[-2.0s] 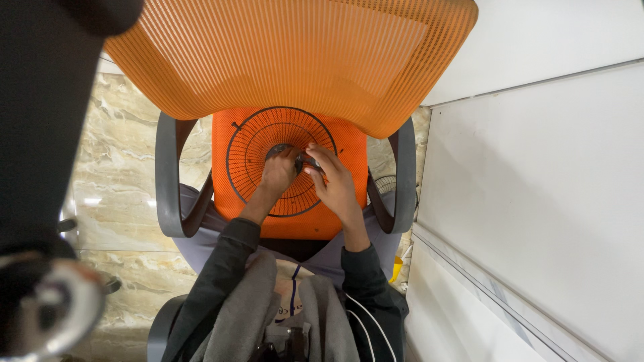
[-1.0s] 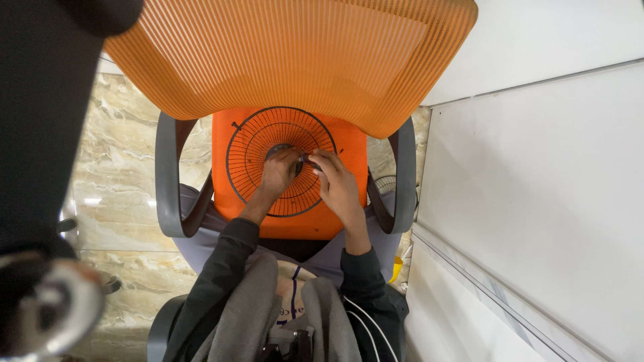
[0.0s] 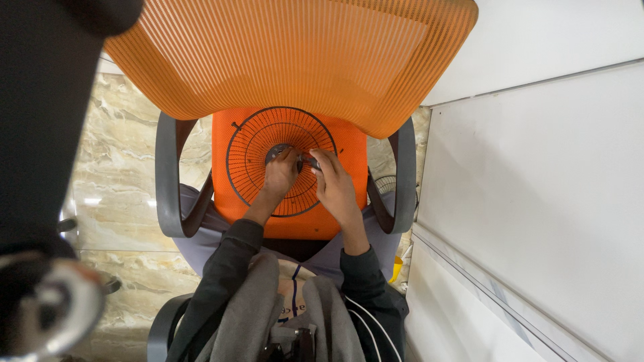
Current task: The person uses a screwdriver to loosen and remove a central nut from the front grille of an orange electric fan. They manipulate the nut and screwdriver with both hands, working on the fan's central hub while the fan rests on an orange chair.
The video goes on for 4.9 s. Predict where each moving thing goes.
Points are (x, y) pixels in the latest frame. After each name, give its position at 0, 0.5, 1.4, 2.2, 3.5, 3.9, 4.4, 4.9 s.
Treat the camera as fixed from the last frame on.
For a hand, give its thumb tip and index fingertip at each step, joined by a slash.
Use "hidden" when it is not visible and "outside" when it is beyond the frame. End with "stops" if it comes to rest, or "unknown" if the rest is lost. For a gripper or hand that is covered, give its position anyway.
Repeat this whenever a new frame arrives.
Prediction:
screwdriver with black and red handle: (311, 161) (309, 158) (315, 159) (310, 163) (332, 161) (320, 165) (333, 168) (330, 156)
left hand: (295, 157)/(298, 153) (293, 159)/(296, 152) (295, 156)/(300, 152) (294, 159)/(297, 149) (247, 153)/(224, 141) (239, 173)/(233, 154) (235, 151)/(237, 124) (242, 187)/(238, 170)
right hand: (312, 168)/(312, 152) (308, 165)/(312, 152) (307, 160)/(323, 152) (309, 170)/(312, 156) (331, 160)/(342, 155) (325, 162)/(333, 163) (339, 169)/(347, 169) (337, 149)/(343, 158)

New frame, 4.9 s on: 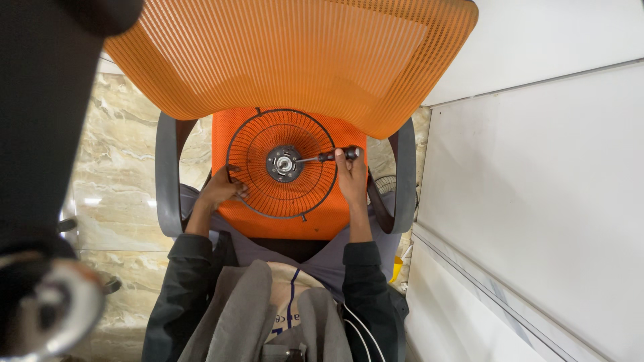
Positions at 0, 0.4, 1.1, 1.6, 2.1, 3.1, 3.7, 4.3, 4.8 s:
screwdriver with black and red handle: (330, 156) (323, 193) (329, 167) (319, 165) (314, 164) (285, 153) (283, 154) (341, 154) (356, 173)
left hand: (242, 187)/(238, 170) (235, 164)/(231, 147) (247, 151)/(247, 120) (284, 175)/(283, 147) (287, 177)/(291, 150) (286, 167)/(288, 160) (287, 169)/(290, 160) (286, 167)/(287, 163) (278, 174)/(285, 164)
right hand: (337, 149)/(343, 158) (331, 180)/(337, 184) (331, 172)/(343, 164) (317, 173)/(329, 159) (306, 171)/(318, 157) (273, 155)/(283, 139) (281, 151)/(278, 138) (328, 148)/(338, 141) (333, 154)/(331, 135)

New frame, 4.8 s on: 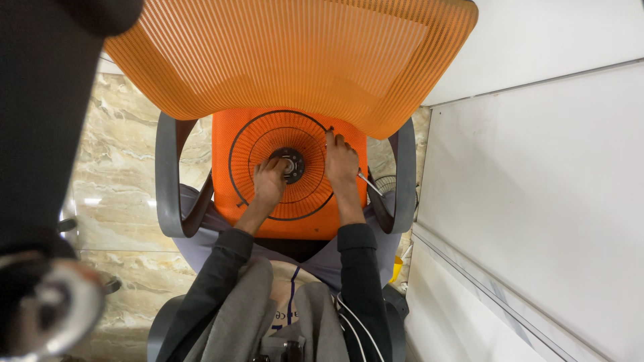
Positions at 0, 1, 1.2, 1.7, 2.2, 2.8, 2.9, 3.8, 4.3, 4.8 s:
screwdriver with black and red handle: (357, 173) (332, 153) (325, 159) (318, 160) (322, 157) (318, 162) (308, 160) stops
left hand: (279, 174)/(287, 164) (281, 168)/(287, 155) (292, 173)/(286, 152) (290, 170)/(283, 155) (283, 168)/(286, 163) (287, 167)/(288, 148) (288, 167)/(288, 149) (289, 166)/(290, 149) (292, 164)/(297, 150) (292, 162)/(289, 155)
right hand: (335, 154)/(333, 135) (320, 154)/(330, 139) (312, 158)/(321, 146) (306, 164)/(320, 149) (315, 159)/(326, 148) (308, 163)/(322, 152) (299, 164)/(312, 152) (301, 164)/(308, 143) (303, 165)/(304, 147) (304, 165)/(308, 148)

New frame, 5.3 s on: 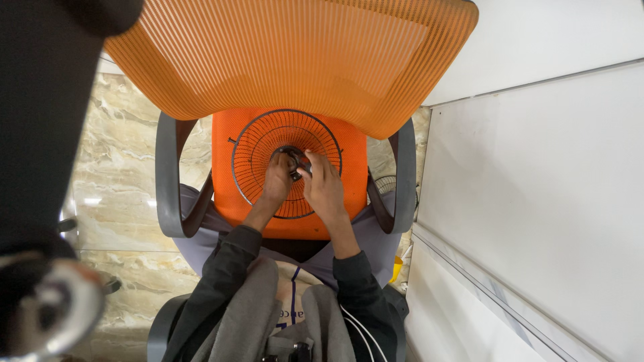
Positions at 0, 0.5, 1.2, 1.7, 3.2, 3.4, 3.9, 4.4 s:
left hand: (288, 170)/(289, 163) (281, 169)/(283, 163) (280, 165)/(285, 161) (284, 161)/(290, 150) (296, 165)/(296, 151) (290, 158)/(294, 153) stops
right hand: (299, 170)/(309, 153) (297, 171)/(305, 155) (299, 173)/(304, 155) (287, 162)/(307, 143) (282, 158)/(297, 146) (292, 162)/(296, 148) (296, 164)/(299, 146) (300, 168)/(306, 149)

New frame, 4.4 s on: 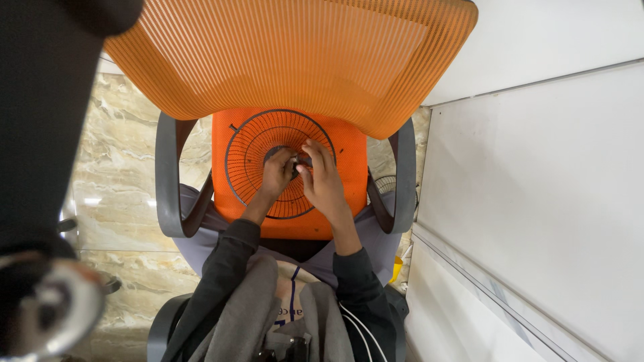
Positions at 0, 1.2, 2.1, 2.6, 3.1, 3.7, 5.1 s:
left hand: (292, 159)/(296, 153) (294, 160)/(295, 155) (294, 157)/(297, 153) (292, 158)/(296, 153) (291, 158)/(296, 151) (291, 158)/(297, 151) (291, 174)/(282, 158)
right hand: (300, 168)/(307, 149) (298, 166)/(308, 153) (315, 167)/(313, 150) (306, 170)/(318, 150) (300, 164)/(317, 151) (314, 163)/(317, 149) (311, 170)/(318, 158)

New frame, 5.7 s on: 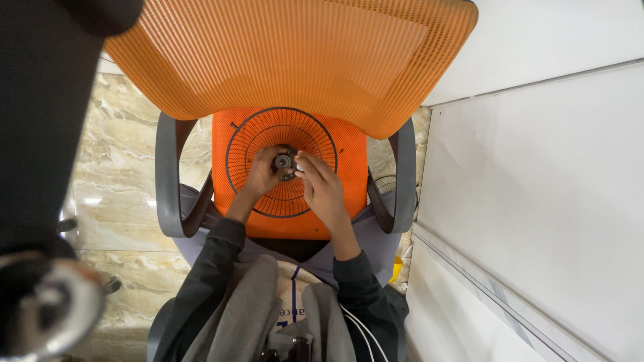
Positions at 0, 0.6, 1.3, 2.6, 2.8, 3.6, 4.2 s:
right hand: (302, 170)/(298, 157) (298, 162)/(297, 148) (289, 165)/(298, 151) (295, 155)/(311, 144) (300, 161)/(301, 144) (291, 163)/(300, 150) (297, 168)/(294, 152)

